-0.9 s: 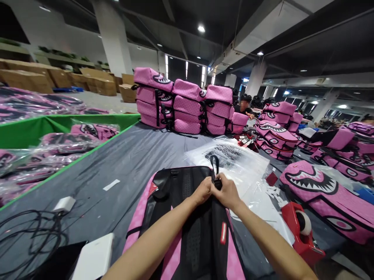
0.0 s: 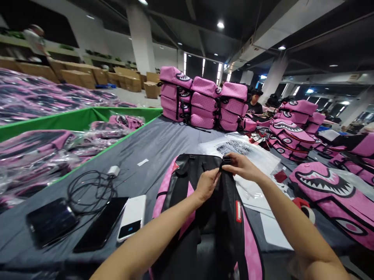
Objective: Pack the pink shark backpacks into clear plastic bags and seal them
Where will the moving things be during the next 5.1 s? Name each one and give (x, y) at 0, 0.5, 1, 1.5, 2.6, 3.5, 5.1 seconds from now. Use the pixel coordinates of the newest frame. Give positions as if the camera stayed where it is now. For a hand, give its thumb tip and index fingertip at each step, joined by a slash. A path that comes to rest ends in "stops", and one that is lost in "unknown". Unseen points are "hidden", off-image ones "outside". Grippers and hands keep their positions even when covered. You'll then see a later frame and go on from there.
pink shark backpack with black straps: (202, 218) (197, 205) (196, 202) (193, 222) (194, 204) (188, 199) (194, 207)
right hand: (220, 168)/(224, 165) (206, 163)/(209, 156) (206, 166)/(207, 159) (209, 184)/(208, 173) (204, 166)/(204, 160) (201, 187)/(197, 187) (230, 160)/(232, 163)

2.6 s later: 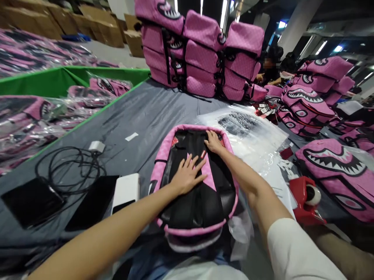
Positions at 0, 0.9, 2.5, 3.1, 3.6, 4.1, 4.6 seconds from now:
pink shark backpack with black straps: (195, 180) (188, 177) (195, 184) stops
clear plastic bag: (243, 131) (243, 131) (245, 129) (242, 132) (236, 145) (226, 160) (223, 169)
left hand: (205, 178)/(205, 164) (198, 199)/(206, 197) (202, 180)/(205, 165) (204, 177)/(208, 163) (224, 149)/(226, 155) (226, 200)/(229, 183) (182, 153)/(187, 149)
right hand: (204, 143)/(204, 136) (201, 167)/(196, 167) (234, 136)/(236, 140) (244, 122)/(247, 127) (233, 157)/(234, 162) (244, 147)/(245, 155) (263, 192)/(258, 187)

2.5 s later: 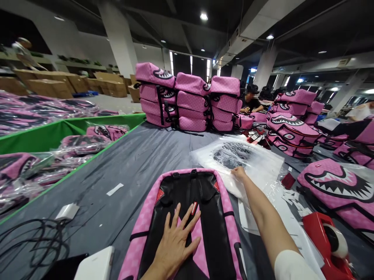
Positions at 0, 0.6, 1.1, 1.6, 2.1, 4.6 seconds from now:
pink shark backpack with black straps: (187, 229) (187, 229) (187, 229) (187, 229) (187, 229) (190, 258)
clear plastic bag: (240, 159) (235, 168) (229, 189) (219, 212) (219, 220) (188, 258)
left hand: (198, 235)/(200, 213) (200, 230)/(203, 210) (217, 195)/(222, 199) (227, 278)/(229, 246) (170, 207)/(176, 199) unknown
right hand: (229, 168)/(232, 171) (236, 156)/(239, 161) (229, 205)/(231, 209) (240, 188)/(243, 197) (274, 242)/(267, 235) outside/(259, 259)

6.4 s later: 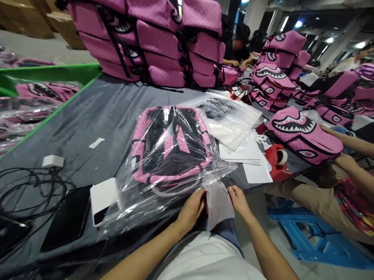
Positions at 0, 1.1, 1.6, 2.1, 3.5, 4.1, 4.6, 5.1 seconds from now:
clear plastic bag: (169, 163) (169, 163) (174, 160) (174, 163) (176, 171) (181, 166) (178, 166) (176, 162)
translucent white paper slip: (219, 205) (216, 218) (224, 162) hidden hidden hidden hidden hidden
left hand: (202, 200)/(210, 192) (214, 212)/(222, 209) (208, 180)/(224, 170) unknown

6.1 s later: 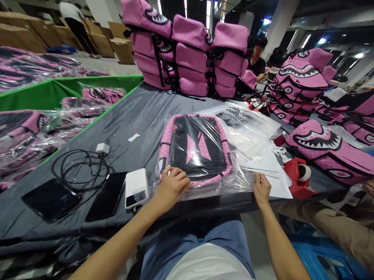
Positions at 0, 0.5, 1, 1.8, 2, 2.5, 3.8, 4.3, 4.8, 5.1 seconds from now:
right hand: (255, 173)/(253, 176) (275, 179)/(276, 183) (307, 182)/(307, 190) (292, 186)/(296, 198) (252, 183)/(255, 187) (210, 178)/(209, 168) (312, 178)/(311, 184) (309, 181)/(311, 188) (275, 177)/(275, 188) (174, 187)/(180, 186)

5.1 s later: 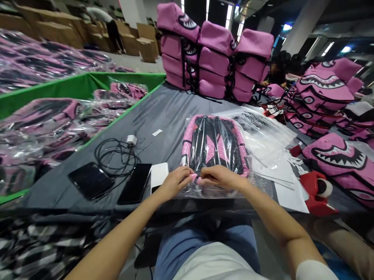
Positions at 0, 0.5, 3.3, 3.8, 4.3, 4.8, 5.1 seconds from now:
stack of pink shark backpacks: (316, 107) (316, 107) (316, 107) (316, 107) (313, 103) (328, 115) (337, 116)
left hand: (195, 175)/(192, 181) (194, 175)/(193, 180) (303, 151)/(300, 149) (302, 135)/(297, 142) unknown
right hand: (201, 184)/(205, 184) (201, 171)/(201, 165) (303, 151)/(300, 154) (313, 133)/(309, 134) (307, 134)/(308, 132) (321, 156)/(320, 156) (332, 156)/(330, 154)

